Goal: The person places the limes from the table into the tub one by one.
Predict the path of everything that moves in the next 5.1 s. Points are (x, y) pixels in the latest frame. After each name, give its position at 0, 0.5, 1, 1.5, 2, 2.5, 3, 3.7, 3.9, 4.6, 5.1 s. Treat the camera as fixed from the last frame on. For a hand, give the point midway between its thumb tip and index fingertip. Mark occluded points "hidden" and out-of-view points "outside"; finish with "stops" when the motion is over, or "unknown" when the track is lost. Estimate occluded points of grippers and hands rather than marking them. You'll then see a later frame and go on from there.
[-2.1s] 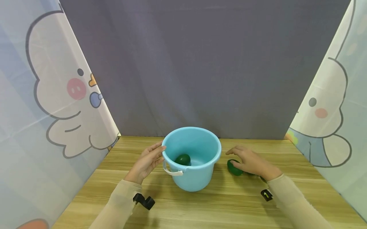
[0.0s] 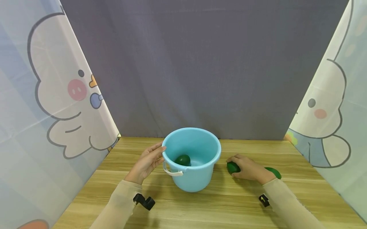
green lime: (233, 168) (233, 167) (235, 165) (236, 162) (236, 160) (237, 158) (237, 157) (238, 155) (238, 153) (237, 151) (237, 148)
right hand: (231, 172) (231, 171) (232, 169) (233, 165) (234, 164) (234, 161) (235, 160) (235, 158) (235, 156) (234, 153) (235, 150)

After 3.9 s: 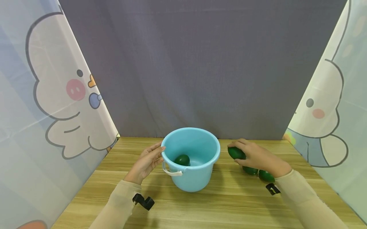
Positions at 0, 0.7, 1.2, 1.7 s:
green lime: (237, 153) (236, 151) (236, 148) (235, 145)
right hand: (234, 156) (233, 153) (234, 150) (233, 147)

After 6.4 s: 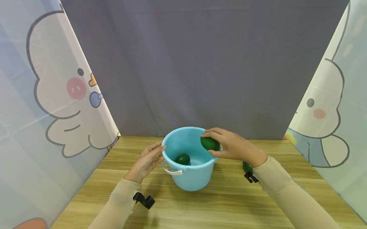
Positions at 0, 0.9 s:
green lime: (210, 143) (196, 165)
right hand: (206, 146) (215, 147)

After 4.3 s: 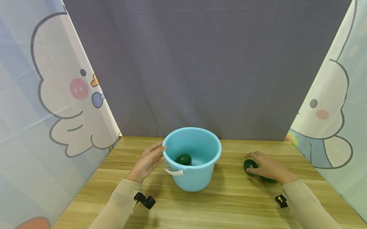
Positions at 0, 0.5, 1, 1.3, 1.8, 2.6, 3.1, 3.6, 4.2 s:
green lime: (251, 167) (249, 166) (247, 167) (248, 167) (248, 168) (250, 164) (250, 160) (249, 156) (247, 154)
right hand: (248, 167) (247, 170) (247, 171) (246, 173) (246, 173) (248, 170) (246, 165) (245, 161) (244, 158)

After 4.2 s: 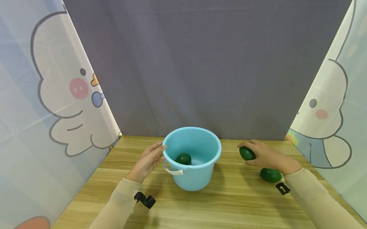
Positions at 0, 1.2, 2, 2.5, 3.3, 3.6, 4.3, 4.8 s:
green lime: (247, 153) (242, 147) (238, 142) (235, 141) (229, 138) (227, 138) (221, 138) (217, 138)
right hand: (244, 158) (239, 150) (234, 145) (230, 144) (225, 142) (222, 142) (217, 143) (213, 143)

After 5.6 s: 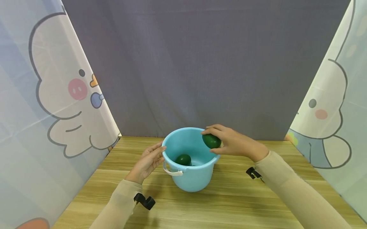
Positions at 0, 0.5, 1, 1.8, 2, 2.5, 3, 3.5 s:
green lime: (212, 141) (209, 141) (197, 159) stops
right hand: (207, 146) (205, 145) (206, 146) (216, 144) (218, 144) (226, 144) (232, 147) (237, 153)

